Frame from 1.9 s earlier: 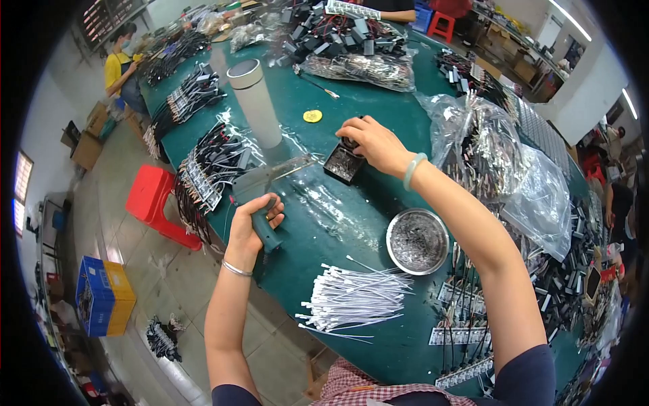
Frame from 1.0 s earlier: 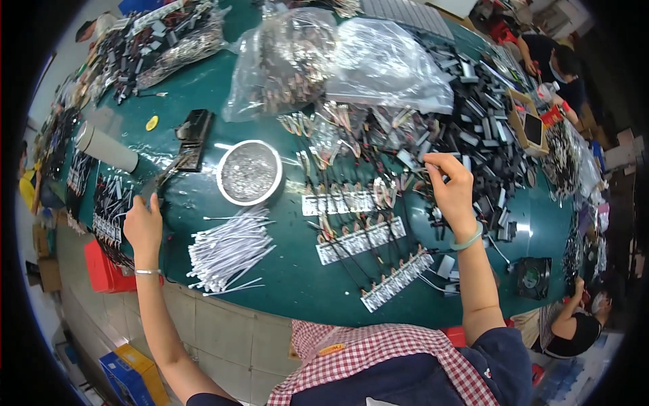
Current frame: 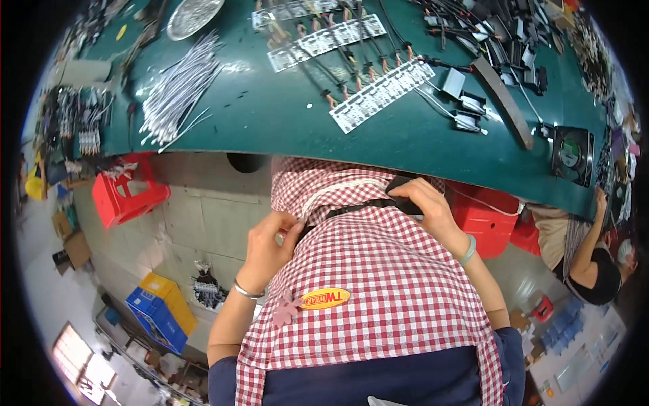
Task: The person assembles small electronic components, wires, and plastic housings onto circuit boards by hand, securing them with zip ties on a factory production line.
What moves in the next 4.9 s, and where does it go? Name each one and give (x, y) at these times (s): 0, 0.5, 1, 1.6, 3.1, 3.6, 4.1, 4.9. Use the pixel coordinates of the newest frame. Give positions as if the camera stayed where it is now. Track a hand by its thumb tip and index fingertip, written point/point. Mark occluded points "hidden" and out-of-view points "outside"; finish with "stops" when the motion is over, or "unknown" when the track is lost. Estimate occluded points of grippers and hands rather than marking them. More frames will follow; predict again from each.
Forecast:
black waist bag: hidden hidden hidden hidden (540, 277) (532, 273) (504, 244) (525, 213)
left hand: (298, 225)/(294, 224) (331, 213)/(327, 212) (333, 203)/(323, 204) (365, 227)/(364, 214) (274, 225)/(272, 228) (301, 234)/(297, 233) (298, 233)/(291, 228) (273, 250)/(263, 244)
right hand: (396, 212)/(395, 191) (393, 207)/(369, 195) (390, 208)/(369, 198) (400, 222)/(385, 207) (552, 342)/(552, 331) (580, 259)/(574, 261) (497, 220)/(495, 219) (531, 239)/(536, 239)

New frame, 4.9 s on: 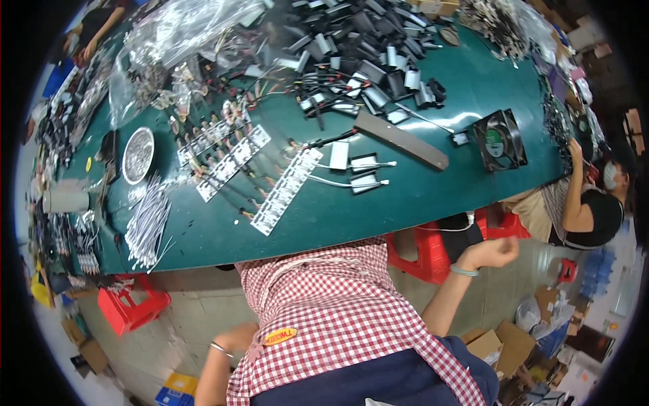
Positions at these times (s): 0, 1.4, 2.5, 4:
black plastic housing: hidden (358, 147) (322, 118) (309, 155)
short white wire: hidden hidden (234, 204) (286, 167)
left hand: (260, 328)/(252, 324) (319, 142)/(316, 116) (211, 193)/(207, 193) (274, 165)/(275, 162)
right hand: (502, 241)/(507, 239) (369, 117)/(371, 106) (323, 117)/(320, 98) (315, 150)/(297, 120)

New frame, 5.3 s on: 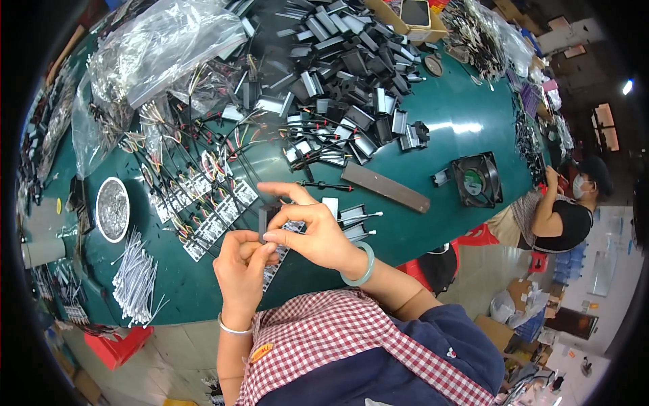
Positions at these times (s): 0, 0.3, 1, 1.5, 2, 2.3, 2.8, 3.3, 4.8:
black plastic housing: (268, 219) (303, 232) (411, 164) stops
black plastic housing: hidden hidden hidden (456, 122) (266, 220) (262, 232) (263, 239) (259, 223) (409, 165)
short white wire: (267, 240) (313, 225) (395, 176) stops
short white wire: hidden hidden hidden hidden (187, 254) (240, 243) (251, 239) (256, 239) (396, 184)
left hand: (265, 240)/(258, 237) (292, 250)/(282, 242) (160, 277)/(157, 273) (158, 270)/(154, 268) (181, 262)/(179, 259) (237, 249)/(231, 240) (248, 245)/(244, 241) (258, 246)/(254, 241) (148, 288)/(144, 282)
right hand: (271, 239)/(274, 232) (348, 196)/(348, 199) (421, 153)/(422, 139) (443, 124)/(449, 109) (275, 229)/(256, 199) (270, 243)/(252, 217) (277, 242)/(256, 226) (265, 240)/(266, 230) (410, 158)/(410, 149)

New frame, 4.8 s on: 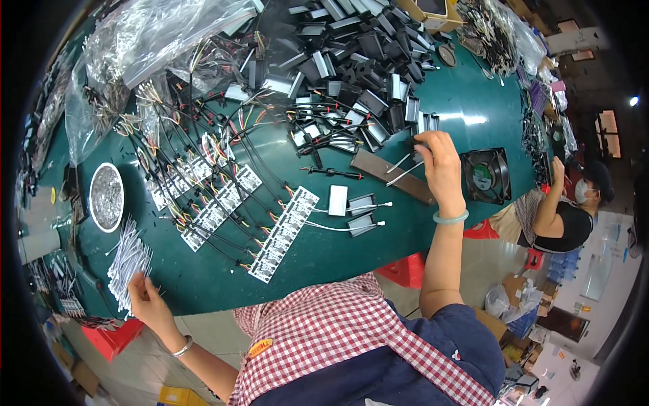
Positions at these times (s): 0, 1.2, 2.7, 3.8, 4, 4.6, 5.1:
black plastic housing: (420, 155) (368, 143) (369, 188) (349, 211) (369, 220) (403, 199) (400, 138)
short white wire: (405, 174) (343, 159) (377, 181) (360, 202) (367, 202) (432, 184) (393, 161)
left hand: (145, 278)/(140, 272) (310, 197)/(311, 173) (373, 198)/(373, 171) (363, 214)/(357, 197) (361, 218)/(359, 203) (356, 210)/(353, 198) (211, 236)/(205, 221)
right hand: (421, 148)/(421, 139) (389, 133)/(381, 128) (383, 173)/(381, 174) (368, 202)/(369, 199) (369, 200)/(373, 202) (448, 184)/(458, 188) (432, 174)/(430, 167)

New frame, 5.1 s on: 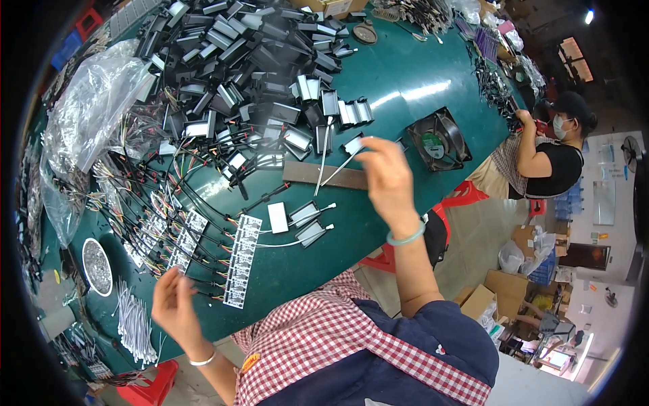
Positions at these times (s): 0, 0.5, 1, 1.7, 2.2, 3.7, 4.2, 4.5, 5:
black plastic housing: hidden (378, 144) (234, 237) (205, 289) (211, 295) (242, 295) (344, 174) (353, 153) (353, 153)
short white wire: hidden hidden (155, 344) (174, 336) (173, 322) (222, 292) (320, 178) stops
left hand: (183, 281)/(175, 269) (158, 329)/(154, 325) (151, 336)/(147, 335) (190, 333)/(182, 330) (203, 312)/(194, 302) (230, 300)/(234, 293) (153, 334)/(145, 328) (148, 333)/(145, 331) (139, 346)/(135, 347)
right hand: (371, 162)/(365, 156) (376, 154)/(371, 125) (247, 240)/(231, 220) (223, 290)/(200, 273) (227, 301)/(203, 286) (262, 236)/(260, 231) (331, 170)/(331, 164) (372, 106)/(378, 101) (399, 88)/(401, 78)

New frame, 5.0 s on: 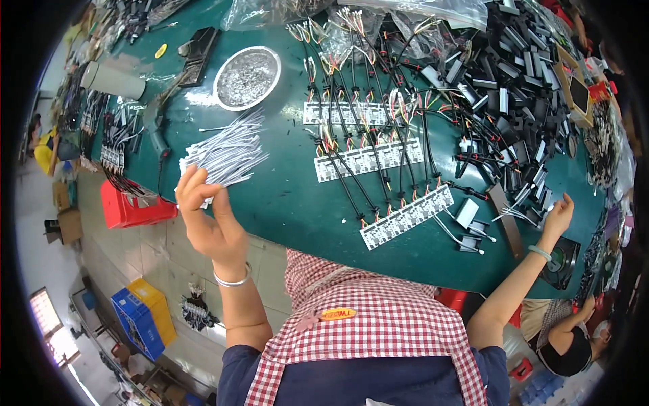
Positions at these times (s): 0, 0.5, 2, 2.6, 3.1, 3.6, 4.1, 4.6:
black plastic housing: hidden (544, 199) (438, 212) (428, 216) (419, 211) (419, 221) (558, 222) (524, 202)
short white wire: (206, 199) (356, 183) (414, 204) (412, 207) (415, 202) (413, 208) (536, 213) (514, 194)
left hand: (215, 185)/(212, 182) (339, 192)/(349, 178) (404, 208)/(404, 211) (408, 214)/(404, 212) (409, 205)/(402, 216) (405, 208)/(408, 209) (339, 193)/(341, 176) (230, 168)/(227, 164)
right hand: (554, 198)/(559, 192) (546, 191)/(552, 180) (447, 212)/(435, 204) (437, 214)/(429, 204) (430, 207)/(419, 185) (428, 207)/(426, 206) (559, 224)/(560, 225) (529, 196)/(531, 195)

